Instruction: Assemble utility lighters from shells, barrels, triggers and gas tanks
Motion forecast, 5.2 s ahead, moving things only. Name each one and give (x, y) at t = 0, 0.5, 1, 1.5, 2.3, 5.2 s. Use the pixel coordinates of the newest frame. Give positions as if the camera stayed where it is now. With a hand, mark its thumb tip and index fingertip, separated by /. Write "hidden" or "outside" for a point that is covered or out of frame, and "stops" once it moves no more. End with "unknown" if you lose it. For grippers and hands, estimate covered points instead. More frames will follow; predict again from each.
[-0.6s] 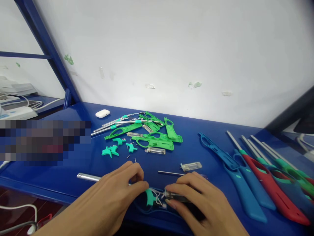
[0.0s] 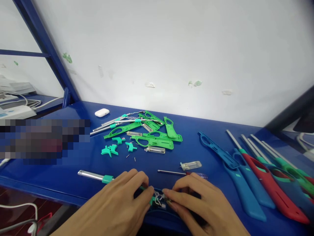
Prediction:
blue lighter body with metal barrel: (151, 199) (151, 200) (151, 200) (152, 200) (156, 191) (151, 189)
clear gas tank: (174, 198) (173, 199) (173, 199) (173, 200) (178, 189) (178, 189)
left hand: (138, 197)/(149, 202) (144, 197)/(149, 207) (142, 198)/(152, 205) (133, 210)/(156, 205) (137, 198)/(164, 191) (139, 175)/(151, 151)
right hand: (175, 202)/(163, 194) (171, 199)/(164, 198) (171, 199)/(165, 198) (171, 199)/(164, 200) (207, 176)/(200, 179) unknown

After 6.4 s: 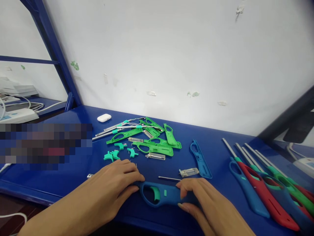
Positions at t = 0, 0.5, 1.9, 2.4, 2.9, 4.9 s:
blue lighter body with metal barrel: (151, 195) (151, 194) (152, 194) (154, 195) (154, 195) (160, 202)
blue shell cover with green switch: (171, 195) (171, 195) (172, 195) (173, 197) (173, 197) (177, 208)
left hand: (136, 186)/(146, 187) (135, 185)/(146, 186) (137, 185)/(147, 189) (138, 183)/(150, 187) (133, 183)/(149, 191) (163, 208)/(169, 195)
right hand: (189, 198)/(180, 198) (186, 197)/(178, 198) (187, 200)/(179, 197) (191, 206)/(179, 189) (193, 209)/(179, 187) unknown

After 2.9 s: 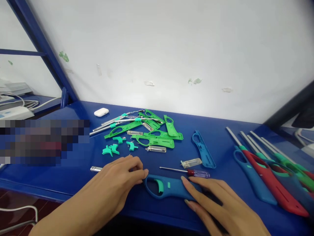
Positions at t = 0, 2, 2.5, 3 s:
blue lighter body with metal barrel: (155, 187) (159, 196) (158, 186) (148, 182)
blue shell cover with green switch: (175, 188) (178, 201) (179, 193) (165, 185)
left hand: (132, 176)/(150, 183) (163, 202)/(170, 188) (162, 189)/(163, 181) (140, 181)/(144, 175)

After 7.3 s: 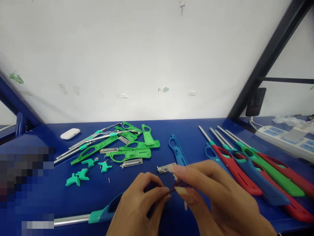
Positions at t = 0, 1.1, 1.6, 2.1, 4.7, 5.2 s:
blue lighter body with metal barrel: (123, 205) (123, 204) (121, 206) (121, 206) (115, 202) (114, 195)
blue shell cover with green switch: (140, 202) (142, 203) (141, 204) (141, 203) (133, 199) (133, 194)
screwdriver with red and purple handle: (178, 187) (173, 178) (169, 186) (169, 185) hidden (153, 157)
left hand: (163, 192)/(172, 194) (167, 203)/(170, 191) (166, 202)/(171, 190) (168, 205)/(171, 192) (157, 197)/(160, 185) (153, 191)/(158, 182)
right hand: (178, 179)/(172, 166) (176, 171)/(162, 155) (169, 181)/(156, 172) (169, 182)/(160, 172) unknown

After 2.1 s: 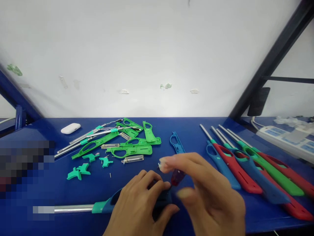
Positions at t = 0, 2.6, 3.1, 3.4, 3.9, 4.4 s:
blue lighter body with metal barrel: (122, 200) (116, 196) (115, 189) stops
blue shell cover with green switch: (141, 198) (134, 193) (133, 189) stops
screwdriver with red and purple handle: (174, 181) hidden (156, 153) (154, 158) (154, 151) (152, 157)
left hand: (169, 200)/(171, 187) (158, 192)/(161, 180) (153, 186)/(159, 178) stops

